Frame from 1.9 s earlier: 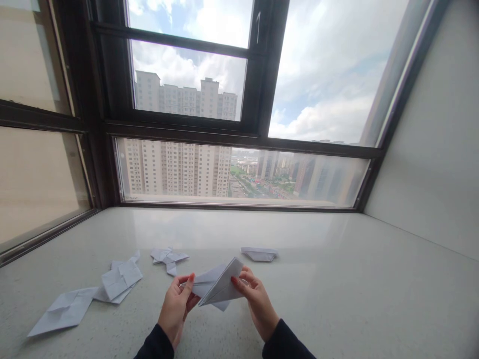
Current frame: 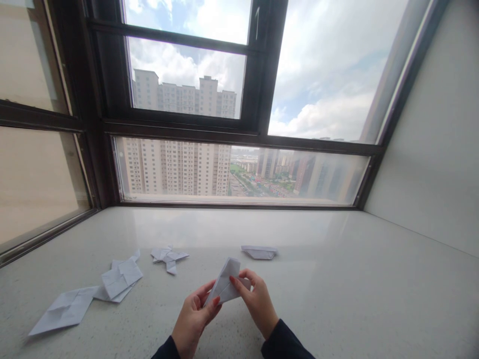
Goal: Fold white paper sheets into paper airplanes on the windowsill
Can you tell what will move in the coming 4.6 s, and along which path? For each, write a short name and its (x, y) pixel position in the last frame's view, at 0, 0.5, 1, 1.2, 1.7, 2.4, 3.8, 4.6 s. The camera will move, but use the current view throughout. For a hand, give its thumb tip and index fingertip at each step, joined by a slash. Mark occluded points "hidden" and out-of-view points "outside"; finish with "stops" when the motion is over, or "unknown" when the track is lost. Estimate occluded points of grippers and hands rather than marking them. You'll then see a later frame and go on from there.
white paper airplane: (227, 283) (228, 287) (262, 271) (268, 271) (267, 269) (267, 268) (262, 272) (263, 271)
white paper airplane: (224, 288) (225, 291) (260, 277) (266, 276) (265, 274) (265, 274) (261, 279) (262, 277)
left hand: (221, 300)/(221, 282) (220, 300)/(222, 283) (219, 306)/(222, 295) (221, 307)/(224, 298) (223, 309)/(225, 302) stops
right hand: (233, 277)/(233, 283) (231, 282)/(230, 284) (268, 267)/(272, 276) (275, 268)/(278, 275) (274, 267)/(277, 272) (276, 268)/(282, 263) (270, 285)/(257, 262) (274, 286)/(258, 264)

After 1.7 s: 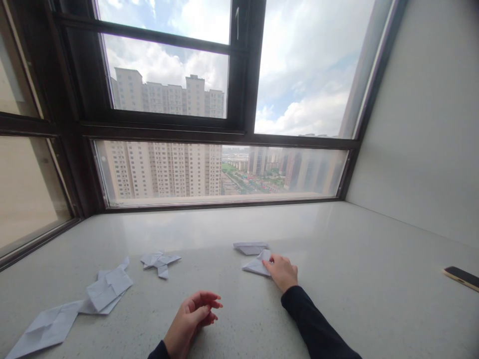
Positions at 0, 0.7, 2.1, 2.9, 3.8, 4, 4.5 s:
white paper airplane: (257, 268) (257, 268) (253, 273) (254, 272) (272, 275) stops
left hand: (215, 307)/(218, 300) (216, 308)/(218, 302) (215, 308)/(218, 302) (215, 311)/(218, 304) (216, 308)/(219, 302) (214, 308)/(218, 302) (167, 276)/(169, 266)
right hand: (265, 261)/(268, 265) (267, 262)/(273, 256) (262, 279)/(249, 257) (266, 279)/(250, 259) (242, 296)/(224, 267) (234, 313)/(212, 277) (234, 317)/(210, 280)

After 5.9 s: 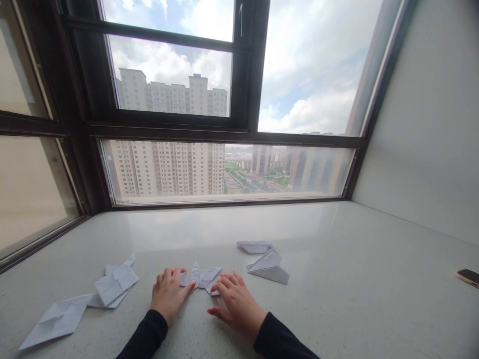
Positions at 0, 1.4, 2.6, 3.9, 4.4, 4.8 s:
white paper ninja star: (193, 276) (198, 265) (217, 285) (215, 277) (213, 282) (213, 284)
white paper ninja star: (210, 280) (219, 297) (228, 293) (217, 282) (214, 286) (215, 287)
left hand: (191, 283)/(185, 275) (192, 272)/(193, 266) (210, 289)/(214, 280) (215, 294)/(215, 278) (216, 301)/(215, 278) (219, 302)/(220, 279)
right hand: (207, 316)/(210, 296) (215, 314)/(217, 284) (224, 278)/(225, 274) (225, 275)/(229, 269) (225, 279)/(219, 282) (224, 282)/(218, 286)

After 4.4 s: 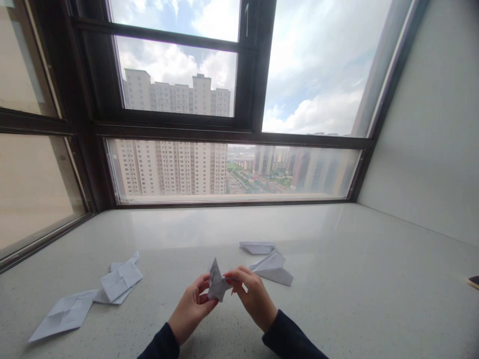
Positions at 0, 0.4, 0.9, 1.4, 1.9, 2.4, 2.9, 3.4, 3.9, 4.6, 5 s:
white paper ninja star: (128, 260) (128, 260) (128, 260) (128, 260) (128, 260) (128, 260) (128, 260) (136, 270) (156, 269) (199, 269) (208, 274)
folded white paper square: (121, 280) (121, 280) (121, 280) (121, 280) (121, 280) (121, 280) (157, 292) (155, 286) stops
left hand: (220, 301)/(219, 277) (223, 302)/(224, 279) (222, 295)/(222, 280) (216, 286)/(200, 257) (218, 290)/(203, 259) (180, 277)/(179, 260) (160, 265)/(154, 253) (146, 269)/(139, 264) (130, 265)/(135, 254) (197, 266)/(196, 258) (205, 274)/(199, 262)
right hand: (229, 279)/(222, 282) (228, 282)/(221, 286) (228, 283)/(221, 283) (233, 274)/(239, 253) (217, 290)/(216, 287) (221, 287)/(219, 286) (220, 289)/(219, 290) (221, 289)/(220, 290) (221, 287)/(219, 286) (221, 289)/(216, 276) (219, 297)/(215, 293)

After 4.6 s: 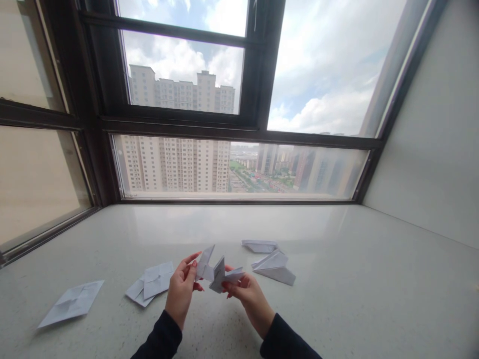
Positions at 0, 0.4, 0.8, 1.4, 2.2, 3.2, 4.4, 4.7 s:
white paper ninja star: (224, 276) (220, 280) (224, 276) (225, 276) (224, 278) (223, 276) (274, 297) (274, 295)
white paper ninja star: (225, 279) (222, 282) (226, 279) (226, 279) (224, 281) (224, 279) (274, 300) (274, 298)
white paper ninja star: (204, 264) (212, 270) (220, 274) (221, 275) (222, 280) (222, 279) (274, 303) (275, 301)
left hand: (201, 262)/(199, 254) (208, 271)/(202, 258) (217, 281)/(215, 262) (220, 288)/(219, 271) (223, 288)/(222, 279) (222, 285)/(221, 281) (210, 286)/(214, 275) (211, 287)/(215, 276)
right hand: (224, 285)/(219, 273) (222, 293)/(218, 289) (227, 284)/(224, 284) (226, 283)/(225, 283) (223, 285)/(222, 282) (225, 282)/(227, 284) (283, 303)/(282, 295) (285, 301)/(276, 274)

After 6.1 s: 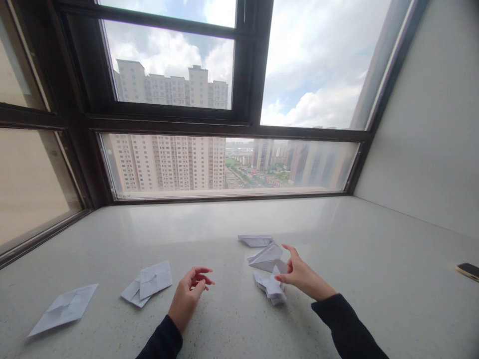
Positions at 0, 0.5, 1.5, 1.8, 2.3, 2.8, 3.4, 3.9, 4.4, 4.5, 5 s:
folded white paper square: (156, 279) (154, 277) (171, 257) (206, 270) (215, 278) (214, 280) (219, 286) (217, 286) (214, 277) stops
folded white paper square: (135, 292) (135, 292) (135, 292) (135, 292) (135, 292) (164, 272) (213, 281) (212, 281) (217, 271) (217, 270) (214, 269)
left hand: (206, 282)/(211, 274) (178, 283)/(181, 264) (166, 263)/(171, 259) (196, 282)/(208, 267) (180, 275)/(178, 256) (161, 281)/(166, 265) (218, 310)/(217, 266) (216, 312)/(220, 270) (203, 276)/(207, 255) (208, 278)/(215, 262) (203, 276)/(212, 267)
right hand: (278, 276)/(281, 246) (273, 252)/(272, 243) (202, 299)/(199, 289) (213, 273)/(204, 277) (219, 269)/(215, 274) (218, 268)/(215, 275) (223, 265)/(211, 283) (220, 267)/(212, 280) (223, 265)/(214, 269) (224, 264)/(216, 269) (218, 269)/(217, 263)

